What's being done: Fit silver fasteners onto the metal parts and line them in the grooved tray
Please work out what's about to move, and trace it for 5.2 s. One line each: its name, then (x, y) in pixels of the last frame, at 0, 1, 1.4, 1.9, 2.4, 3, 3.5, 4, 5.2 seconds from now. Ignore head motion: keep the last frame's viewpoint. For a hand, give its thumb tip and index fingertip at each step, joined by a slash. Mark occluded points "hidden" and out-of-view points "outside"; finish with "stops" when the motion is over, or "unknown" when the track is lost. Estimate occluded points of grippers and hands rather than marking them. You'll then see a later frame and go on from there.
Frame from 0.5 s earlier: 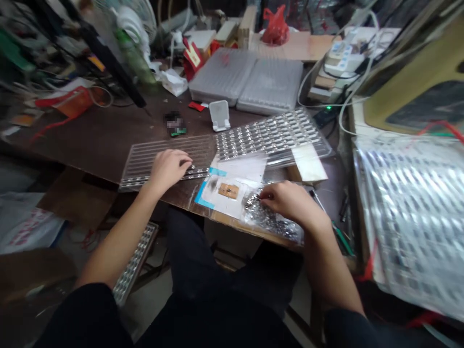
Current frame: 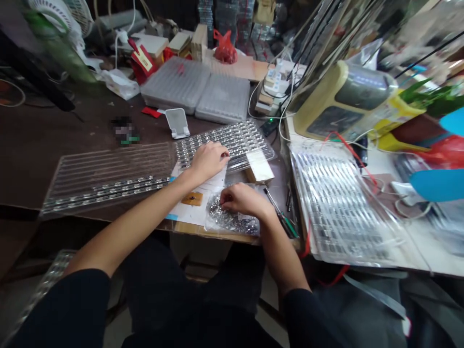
small shiny metal part: (225, 155) (190, 183) (174, 196) (187, 198) (187, 199) (189, 199) (174, 193) (180, 193) (157, 172)
left hand: (227, 158)/(227, 158) (170, 208)/(175, 205) (175, 196)/(181, 192) (188, 197)/(190, 196) (190, 197)/(190, 196) (191, 200)/(191, 198) (178, 191)/(179, 190) (184, 191)/(182, 189) (163, 170)/(162, 170)
right hand: (225, 206)/(222, 207) (196, 197)/(191, 199) (193, 202)/(188, 202) (226, 203)/(223, 203) (225, 201)/(224, 203) (204, 194)/(198, 194) (194, 195)/(189, 199) (194, 198)/(186, 196) (204, 192)/(198, 191)

